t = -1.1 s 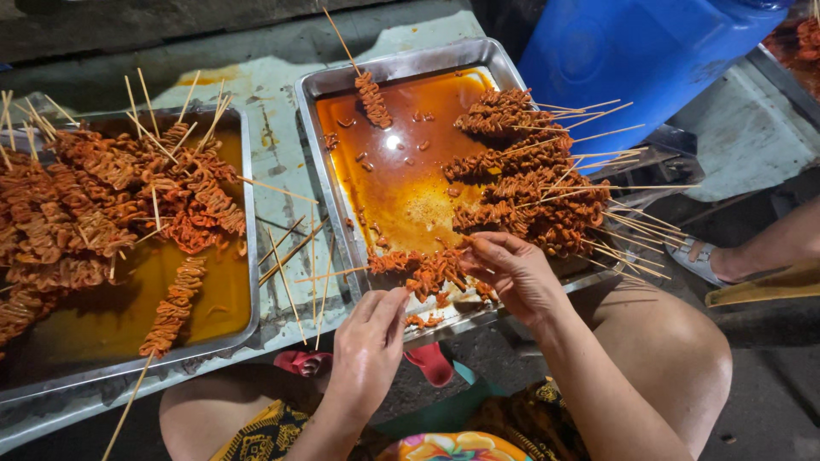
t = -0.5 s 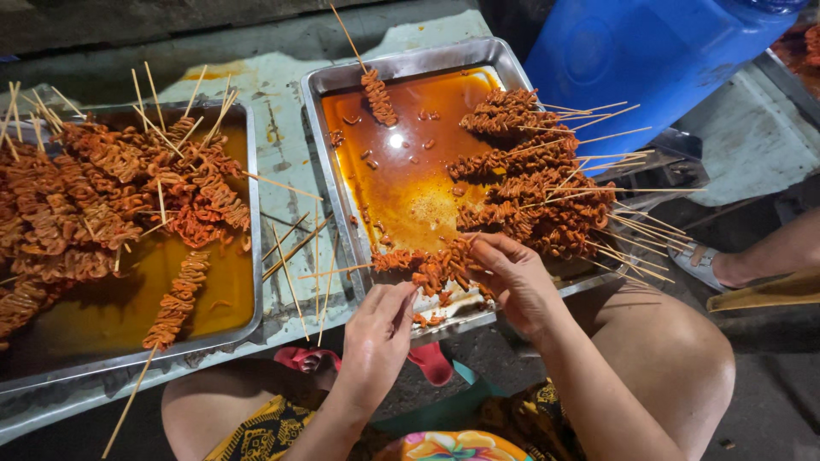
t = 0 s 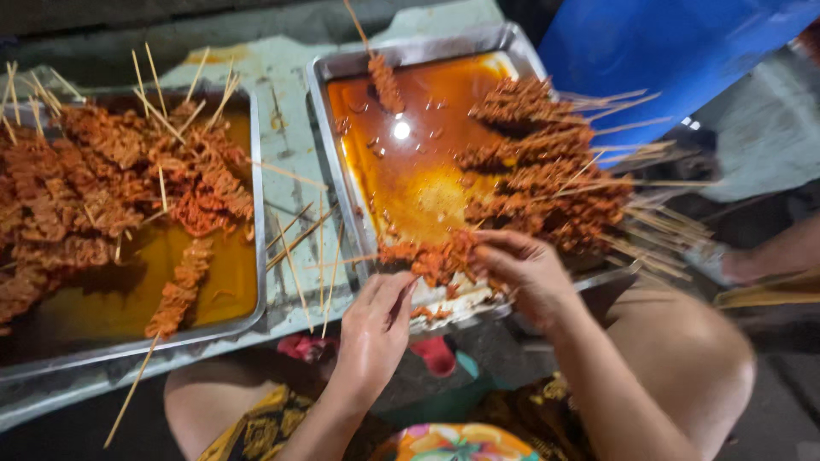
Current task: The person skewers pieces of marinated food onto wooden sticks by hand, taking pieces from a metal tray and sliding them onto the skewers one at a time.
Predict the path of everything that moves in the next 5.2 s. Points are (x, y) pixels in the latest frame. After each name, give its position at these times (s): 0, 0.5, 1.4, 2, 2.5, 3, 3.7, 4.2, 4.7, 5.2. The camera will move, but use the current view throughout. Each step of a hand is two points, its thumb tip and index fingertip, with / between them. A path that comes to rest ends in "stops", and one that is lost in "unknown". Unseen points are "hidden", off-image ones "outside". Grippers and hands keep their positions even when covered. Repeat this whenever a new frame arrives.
left hand: (412, 288)/(410, 277) (417, 287)/(414, 274) (398, 281)/(396, 268) (406, 290)/(404, 276) (414, 293)/(411, 279) stops
right hand: (487, 253)/(480, 239) (489, 244)/(487, 240) (466, 269)/(470, 258) (504, 234)/(507, 230) (504, 233)/(503, 227) (506, 231)/(507, 222) (500, 234)/(498, 231) (498, 237)/(496, 232) (500, 241)/(496, 236) (489, 247)/(485, 240)

